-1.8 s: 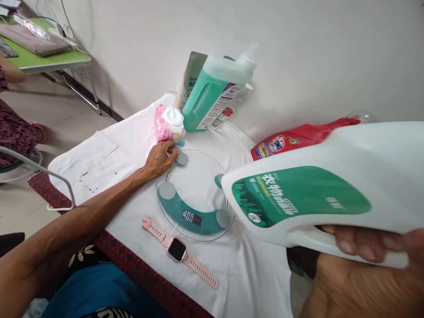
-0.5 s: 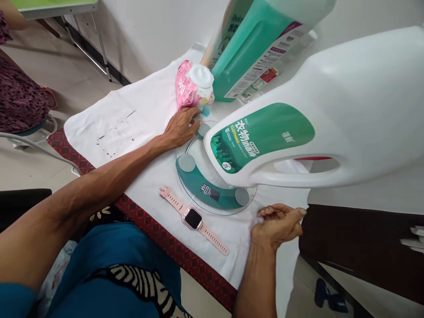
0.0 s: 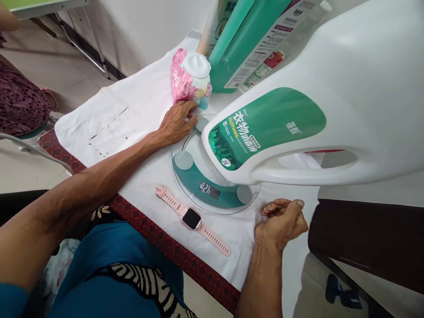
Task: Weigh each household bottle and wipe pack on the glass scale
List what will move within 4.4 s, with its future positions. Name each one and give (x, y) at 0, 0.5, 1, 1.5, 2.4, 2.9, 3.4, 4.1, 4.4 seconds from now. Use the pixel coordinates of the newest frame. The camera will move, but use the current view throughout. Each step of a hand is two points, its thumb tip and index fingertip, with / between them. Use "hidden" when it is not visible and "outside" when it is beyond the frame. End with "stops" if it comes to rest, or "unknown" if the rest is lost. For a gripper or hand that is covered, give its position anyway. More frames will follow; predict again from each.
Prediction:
white jug with green label: (315, 108) (315, 108) (315, 108) (337, 102) hidden (171, 2) (177, 3) outside outside
red OMO detergent bottle: (326, 152) (326, 152) (326, 152) (326, 152) (326, 152) (326, 152) (326, 152) (326, 152) (393, 101)
left hand: (195, 118)/(199, 110) (196, 119)/(199, 111) (192, 88)/(190, 89) (194, 101)/(189, 92) (206, 135)/(208, 124) (215, 142)/(209, 123) (215, 142)/(209, 121) (216, 124)/(206, 112) (218, 124)/(210, 114)
right hand: (299, 199)/(275, 205) (291, 195)/(273, 205) (326, 199)/(300, 197) (410, 141)/(327, 163) unknown

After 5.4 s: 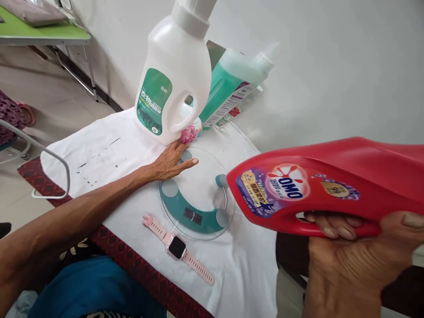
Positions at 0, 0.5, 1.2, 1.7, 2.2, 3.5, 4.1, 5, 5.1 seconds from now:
red OMO detergent bottle: (335, 187) (267, 165) (264, 162) (264, 162) (264, 162) (269, 166) (228, 107) (150, 98) (150, 98)
left hand: (198, 161)/(191, 151) (197, 156)/(191, 151) (197, 156)/(193, 150) (198, 155)/(192, 150) (199, 158)/(193, 153) (198, 193)/(187, 166) (153, 206)/(154, 191) (148, 209)/(153, 192) (149, 207)/(153, 188)
right hand: (413, 204)/(362, 228) (276, 179)/(274, 204) (292, 226)/(253, 210) (264, 215)/(240, 205) (260, 213)/(240, 206) (273, 183)/(267, 202) (224, 122)/(241, 169) (187, 121)/(193, 120) (220, 114)/(229, 117)

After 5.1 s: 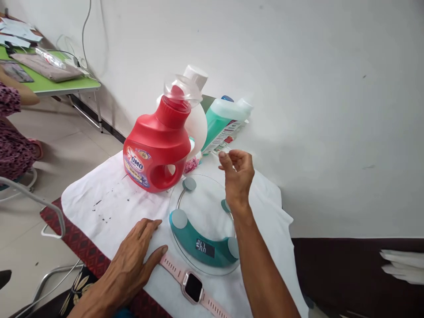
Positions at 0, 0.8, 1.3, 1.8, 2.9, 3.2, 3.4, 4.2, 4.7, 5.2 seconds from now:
Paodudu bottle of green liquid: (224, 124) (233, 127) (238, 129) (250, 145) (301, 210) (288, 197) (282, 196) (282, 196) (282, 196) (289, 203)
left hand: (162, 243)/(165, 222) (180, 218)/(173, 197) (179, 223)/(177, 196) (179, 223)/(177, 198) (188, 237)/(179, 198) (190, 238)/(181, 199) (190, 237)/(181, 200) (191, 236)/(181, 200) (191, 236)/(180, 201) (186, 231)/(179, 200)

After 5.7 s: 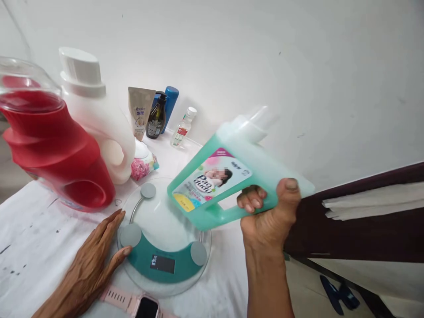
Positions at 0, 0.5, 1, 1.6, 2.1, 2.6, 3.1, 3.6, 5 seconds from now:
Paodudu bottle of green liquid: (232, 172) (242, 142) (243, 147) (247, 145) stops
small clear bottle with white cap: (183, 128) (183, 128) (183, 128) (183, 129) (198, 148) (190, 212) (200, 200) (200, 200) (190, 207)
left hand: (125, 241)/(124, 213) (121, 245)/(120, 213) (122, 243)/(120, 214) (125, 247)/(122, 213) (129, 244)/(124, 212) (131, 246)/(125, 214) (131, 248)/(126, 215) (131, 247)/(126, 214) (129, 245)/(125, 213)
right hand: (287, 172)/(269, 196) (257, 127)/(257, 143) (264, 137)/(264, 149) (180, 111)/(190, 109) (194, 124)/(205, 127) (181, 204)/(194, 198) (243, 234)/(231, 227) (228, 237)/(221, 228) (167, 213)/(187, 202)

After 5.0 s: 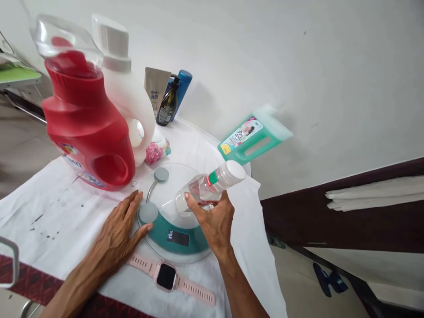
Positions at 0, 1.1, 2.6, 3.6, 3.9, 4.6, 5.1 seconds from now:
small clear bottle with white cap: (205, 188) hidden (219, 128) stops
blue shampoo bottle: (182, 90) (182, 90) (200, 120) (222, 177) (230, 172) stops

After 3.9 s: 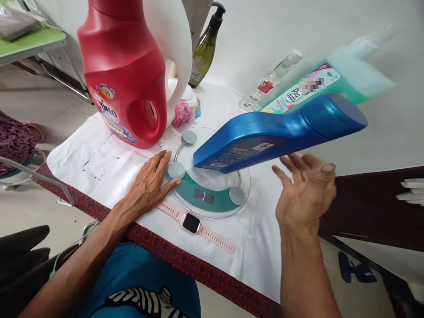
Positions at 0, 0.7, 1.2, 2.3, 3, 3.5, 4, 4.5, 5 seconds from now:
blue shampoo bottle: (272, 137) (272, 137) (272, 137) (333, 110) (297, 106) (312, 99) stops
dark olive pump bottle: (205, 49) (205, 49) (205, 49) (205, 49) (205, 49) (204, 52) (222, 73) (255, 113) (246, 146)
right hand: (329, 165)/(303, 157) (291, 187)/(276, 187) (284, 186)/(273, 188) (347, 95)/(375, 91) (300, 96)/(328, 106) (204, 34)/(220, 24) unknown

